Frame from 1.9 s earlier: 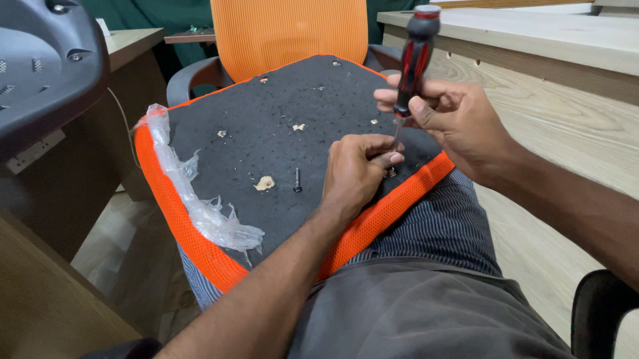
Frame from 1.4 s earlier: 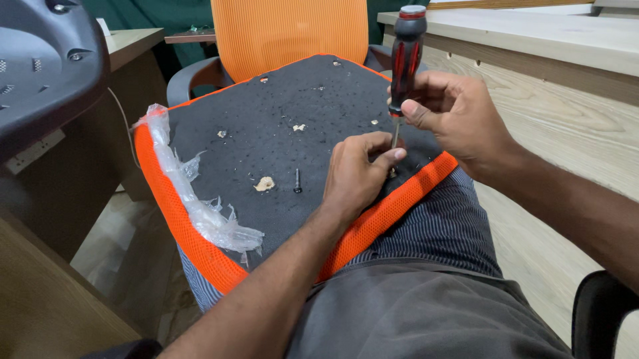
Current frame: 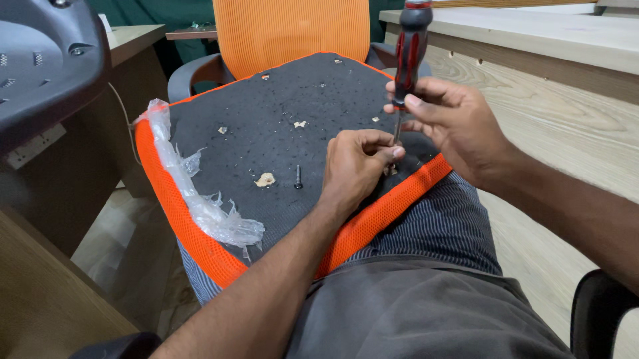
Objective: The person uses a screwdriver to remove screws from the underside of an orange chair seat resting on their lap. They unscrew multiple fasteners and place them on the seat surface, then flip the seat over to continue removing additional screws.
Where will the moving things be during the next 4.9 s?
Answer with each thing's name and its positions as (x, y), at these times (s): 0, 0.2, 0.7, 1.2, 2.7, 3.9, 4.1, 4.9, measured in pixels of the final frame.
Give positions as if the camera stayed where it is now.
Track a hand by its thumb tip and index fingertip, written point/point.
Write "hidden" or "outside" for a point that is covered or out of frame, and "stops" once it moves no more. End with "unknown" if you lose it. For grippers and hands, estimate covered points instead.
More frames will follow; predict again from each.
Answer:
red and black screwdriver: (405, 76) (408, 76) (413, 76) (418, 76) (410, 78) (412, 76) (429, 75) (434, 76)
right hand: (412, 102)/(394, 87) (411, 105)/(397, 88) (410, 103)/(397, 86) (408, 106)/(396, 88) (409, 108)/(396, 94) (415, 107)/(402, 94) (416, 105)/(404, 95) (426, 96)/(411, 90)

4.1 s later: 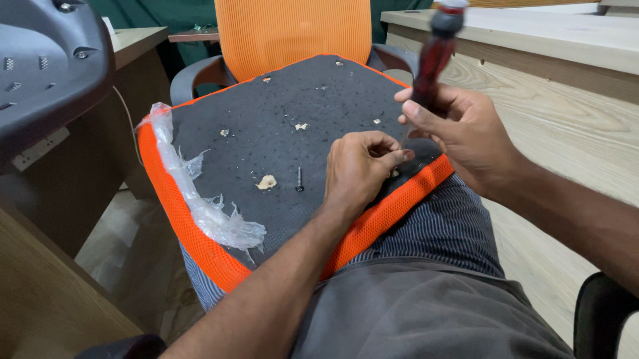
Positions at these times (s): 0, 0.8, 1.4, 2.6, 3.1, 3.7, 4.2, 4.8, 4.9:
red and black screwdriver: (427, 78) (432, 79) (414, 78) (427, 74) (428, 72) (425, 72) (420, 72) (429, 74) (428, 74)
right hand: (415, 107)/(403, 97) (425, 99)/(410, 92) (415, 101)/(406, 95) (424, 93)/(403, 83) (426, 92)/(406, 85) (420, 95)/(408, 77) (418, 98)/(406, 78) (421, 97)/(414, 73) (426, 95)/(414, 72)

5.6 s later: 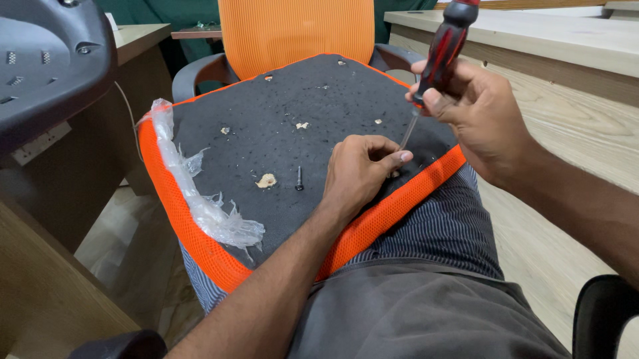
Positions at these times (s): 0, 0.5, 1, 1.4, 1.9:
left hand: (407, 156)/(401, 154) (409, 168)/(402, 157) (390, 169)/(400, 149) (392, 169)/(396, 150) (399, 174)/(391, 153)

